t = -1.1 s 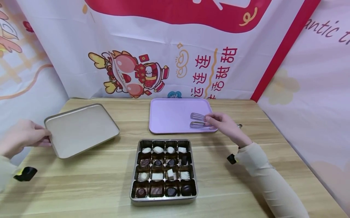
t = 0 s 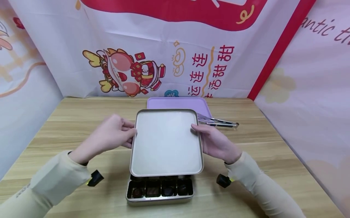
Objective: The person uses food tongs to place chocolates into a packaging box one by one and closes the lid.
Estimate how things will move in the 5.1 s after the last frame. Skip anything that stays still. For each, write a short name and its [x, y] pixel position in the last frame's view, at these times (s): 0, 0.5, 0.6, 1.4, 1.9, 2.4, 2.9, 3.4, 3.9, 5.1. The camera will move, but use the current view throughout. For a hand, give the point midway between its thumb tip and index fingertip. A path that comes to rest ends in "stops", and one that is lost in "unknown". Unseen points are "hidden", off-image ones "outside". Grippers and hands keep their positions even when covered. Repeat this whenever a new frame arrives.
square metal tin lid: [166, 142] [173, 138] [173, 140] [167, 129] [177, 118] [166, 139] [160, 157] [160, 163] [159, 167] [161, 168]
left hand: [136, 129] [139, 130] [144, 133] [133, 125] [146, 124] [141, 126] [134, 140] [136, 145] [138, 152] [138, 137]
right hand: [185, 125] [189, 120] [189, 120] [191, 129] [204, 117] [191, 121] [179, 138] [179, 148] [179, 153] [177, 135]

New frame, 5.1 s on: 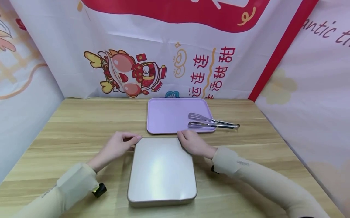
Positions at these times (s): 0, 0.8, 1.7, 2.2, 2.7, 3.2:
left hand: [139, 138] [139, 139] [142, 136] [144, 136] [152, 138] unknown
right hand: [178, 136] [176, 134] [176, 135] [175, 134] [168, 137] unknown

